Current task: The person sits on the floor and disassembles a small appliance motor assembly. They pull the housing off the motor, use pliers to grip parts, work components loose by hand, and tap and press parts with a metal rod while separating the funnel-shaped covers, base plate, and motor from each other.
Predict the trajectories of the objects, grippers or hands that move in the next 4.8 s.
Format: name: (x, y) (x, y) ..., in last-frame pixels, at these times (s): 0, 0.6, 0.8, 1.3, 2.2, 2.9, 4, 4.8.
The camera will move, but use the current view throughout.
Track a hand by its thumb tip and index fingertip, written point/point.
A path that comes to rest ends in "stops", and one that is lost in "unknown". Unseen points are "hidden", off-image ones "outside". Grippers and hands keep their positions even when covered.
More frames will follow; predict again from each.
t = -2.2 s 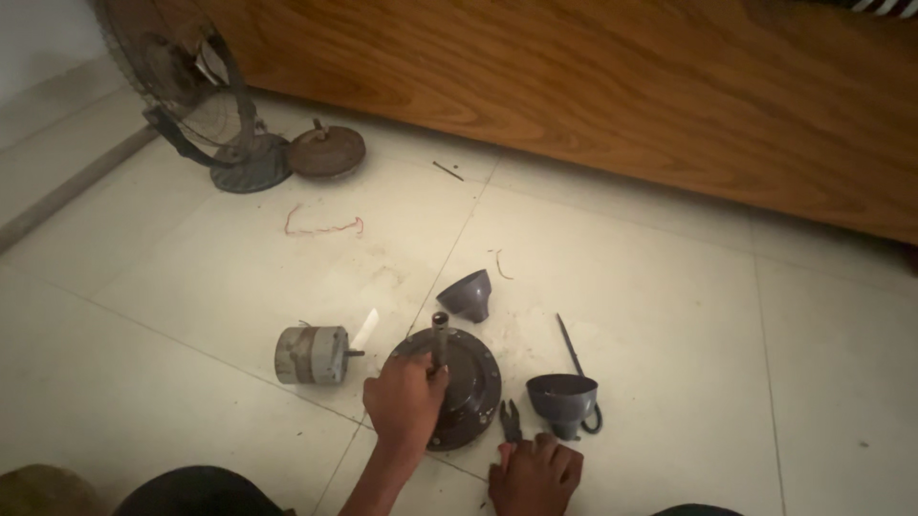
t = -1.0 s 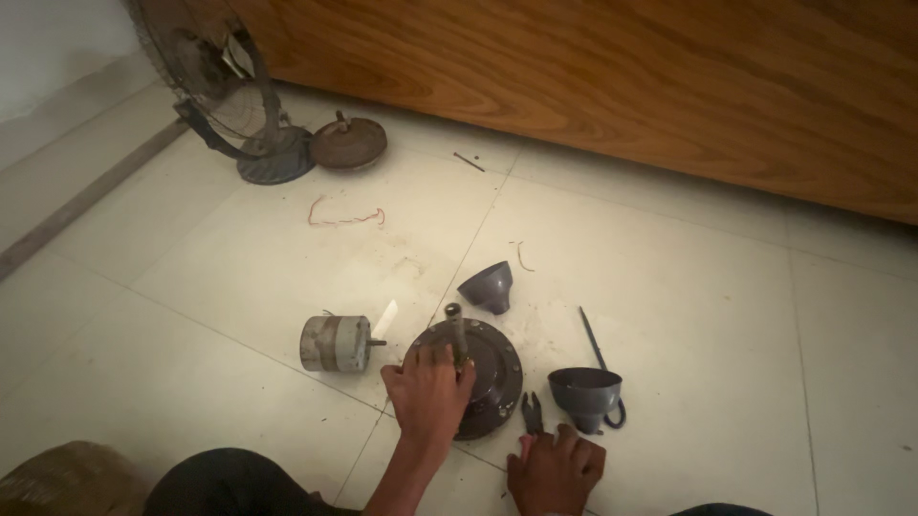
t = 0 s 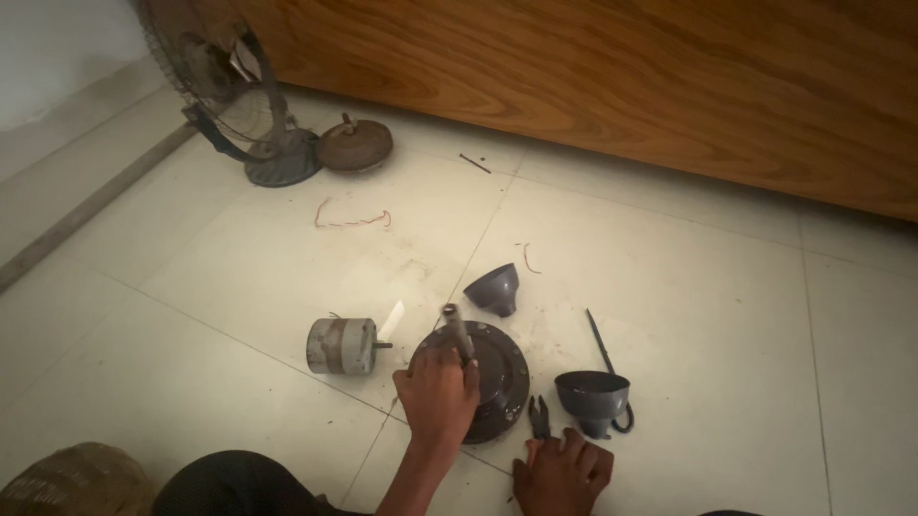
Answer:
short metal pipe: (459, 333) (451, 330) (467, 326) (487, 323) (491, 316) stops
left hand: (474, 365)/(458, 361) (482, 329)/(445, 314) (475, 312)/(476, 306) (517, 324)/(500, 311) (529, 323)/(498, 321) (531, 317)/(508, 313) (528, 320)/(510, 313) (522, 320)/(505, 315)
right hand: (517, 465)/(551, 446) (519, 447)/(543, 424) (489, 406)/(519, 362) (479, 371)/(488, 348) (488, 369)/(494, 355) (497, 374)/(503, 349) (513, 393)/(506, 358) (501, 396)/(505, 361)

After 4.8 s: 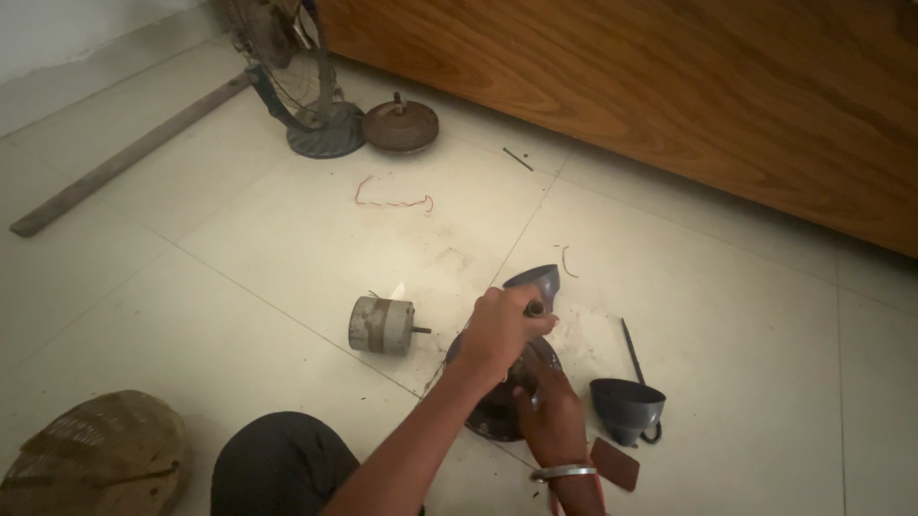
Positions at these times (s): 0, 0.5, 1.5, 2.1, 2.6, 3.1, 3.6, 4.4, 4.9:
short metal pipe: (531, 315) (530, 315) (528, 316) (526, 321) stops
left hand: (556, 322)/(539, 314) (554, 323)/(533, 314) (562, 327)/(528, 319) (557, 334)/(520, 315) (562, 342)/(531, 320) (556, 340)/(526, 316) (542, 357)/(524, 329) (545, 349)/(521, 324) (544, 349)/(523, 319)
right hand: (520, 391)/(527, 359) (508, 411)/(512, 358) (498, 370)/(512, 349) (510, 389)/(506, 374) (513, 397)/(512, 389) (504, 382)/(516, 372) (506, 376)/(510, 375) (512, 382)/(511, 384) (513, 384)/(511, 383)

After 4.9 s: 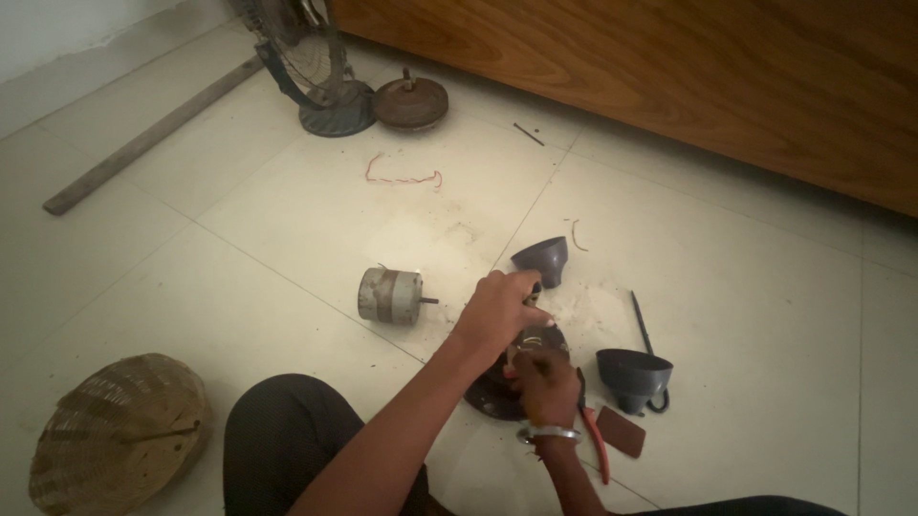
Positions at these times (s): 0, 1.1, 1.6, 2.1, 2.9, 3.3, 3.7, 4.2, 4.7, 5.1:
short metal pipe: (529, 300) (527, 296) (529, 296) (532, 295) (528, 302) (562, 302) (593, 318) (578, 349) stops
left hand: (551, 322)/(531, 292) (552, 318)/(523, 298) (548, 317)/(527, 293) (551, 318)/(532, 292) (563, 337)/(534, 293) (524, 386)/(514, 330) (524, 355)/(518, 335) (537, 362)/(527, 343) (524, 354)/(519, 357) (526, 354)/(524, 355)
right hand: (521, 357)/(519, 357) (575, 388)/(585, 388) (572, 375)/(581, 369) (574, 376)/(579, 375) (529, 343)/(538, 332) (538, 325)/(551, 321) (587, 348)/(600, 347) (584, 378)/(594, 381) (573, 375)/(583, 372) (571, 376)/(584, 374)

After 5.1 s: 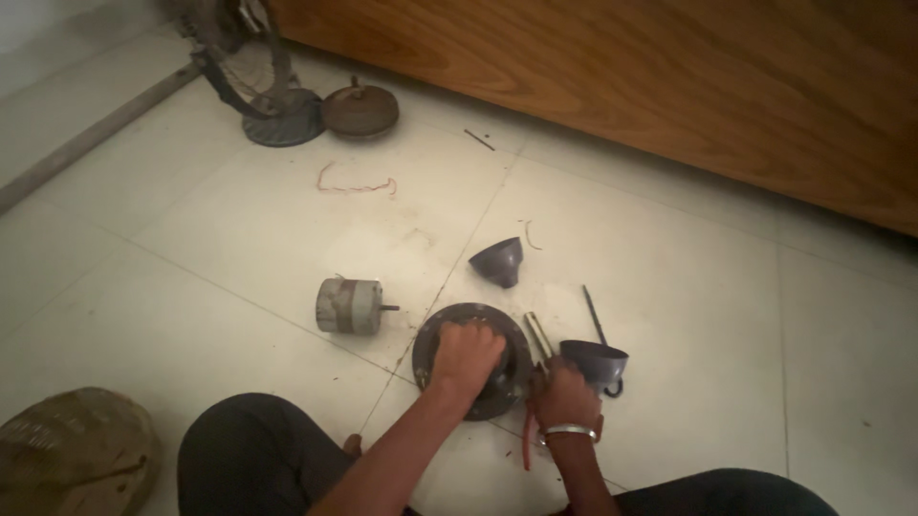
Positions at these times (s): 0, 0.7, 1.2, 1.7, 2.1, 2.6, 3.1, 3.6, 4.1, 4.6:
left hand: (490, 355)/(489, 357) (484, 345)/(484, 351) (481, 357)/(482, 362) (495, 360)/(484, 347) (464, 401)/(437, 333) (467, 395)/(435, 329) (454, 377)/(432, 336) (462, 390)/(436, 334) (489, 369)/(463, 321) (492, 352)/(480, 329)
right hand: (535, 373)/(547, 370) (530, 408)/(542, 404) (533, 428)/(546, 411) (533, 426)/(548, 411) (522, 417)/(544, 400) (523, 425)/(545, 394) (506, 473)/(520, 459) (529, 410)/(551, 412) (533, 411)/(558, 404) (552, 411)/(577, 401)

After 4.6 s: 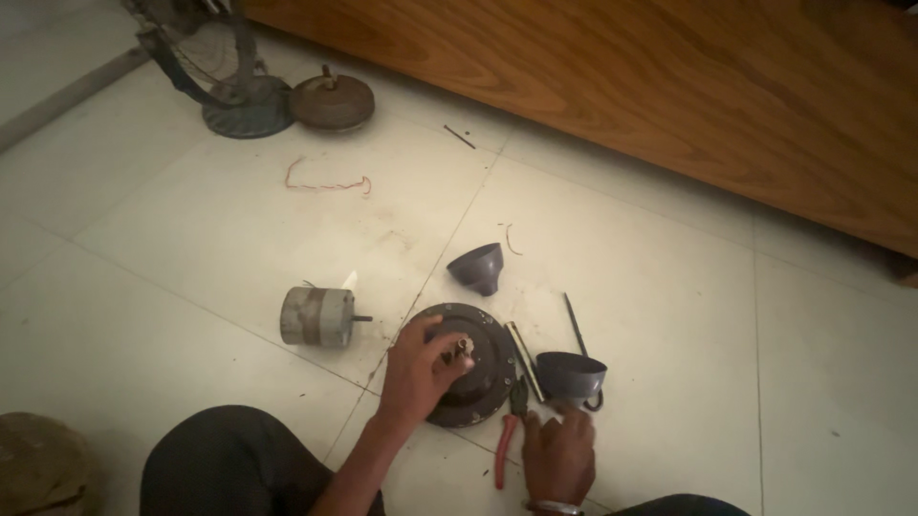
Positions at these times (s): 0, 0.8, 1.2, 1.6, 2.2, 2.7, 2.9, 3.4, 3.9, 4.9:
metal rod tool with loop handle: (582, 347) (601, 374) (673, 395) (540, 417) (514, 422) (486, 438) stops
left hand: (470, 359)/(459, 336) (471, 352)/(468, 344) (467, 353)/(467, 329) (472, 360)/(467, 334) (448, 361)/(461, 333) stops
right hand: (530, 417)/(556, 407) (605, 402)/(608, 401) (614, 422)/(627, 423) (549, 442)/(542, 427) (530, 439)/(510, 445) (501, 452)/(481, 476) (511, 457)/(491, 477) (512, 462)/(491, 479) (510, 460)/(493, 480) (493, 463)/(490, 447)

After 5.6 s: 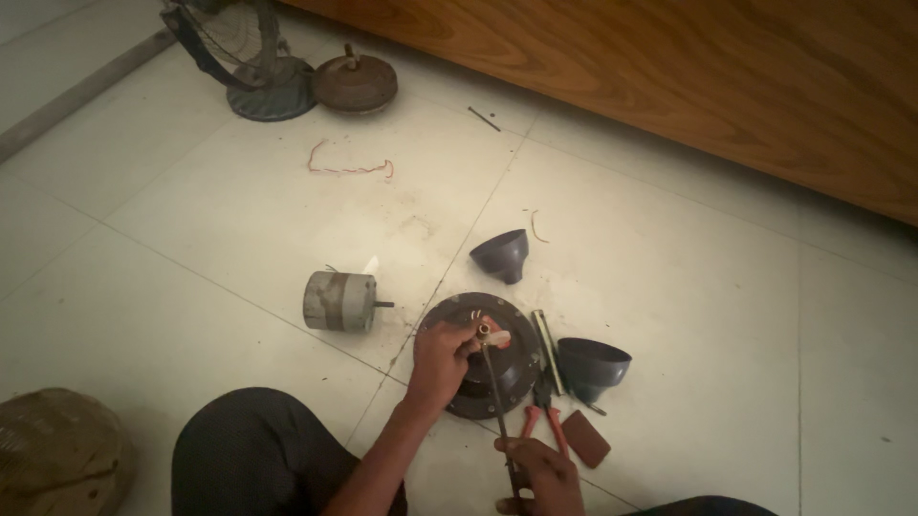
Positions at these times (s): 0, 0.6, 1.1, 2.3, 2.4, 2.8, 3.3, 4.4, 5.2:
metal rod tool with loop handle: (503, 430) (503, 428) (491, 426) (505, 418) (514, 416) (521, 416) (523, 417) (518, 420) (523, 433)
left hand: (474, 344)/(481, 321) (501, 336)/(490, 332) (499, 335)/(494, 333) (495, 331)/(479, 326) (484, 336)/(470, 328) (482, 336)/(474, 326) (484, 334)/(475, 326) (484, 338)/(479, 327) (490, 340)/(484, 331)
right hand: (509, 459)/(499, 439) (509, 426)/(499, 432) (475, 428)/(504, 428) (500, 380)/(486, 386) (502, 380)/(489, 386) (509, 381)/(496, 390) (517, 387)/(499, 395) (507, 390)/(504, 396) (497, 404)/(518, 416)

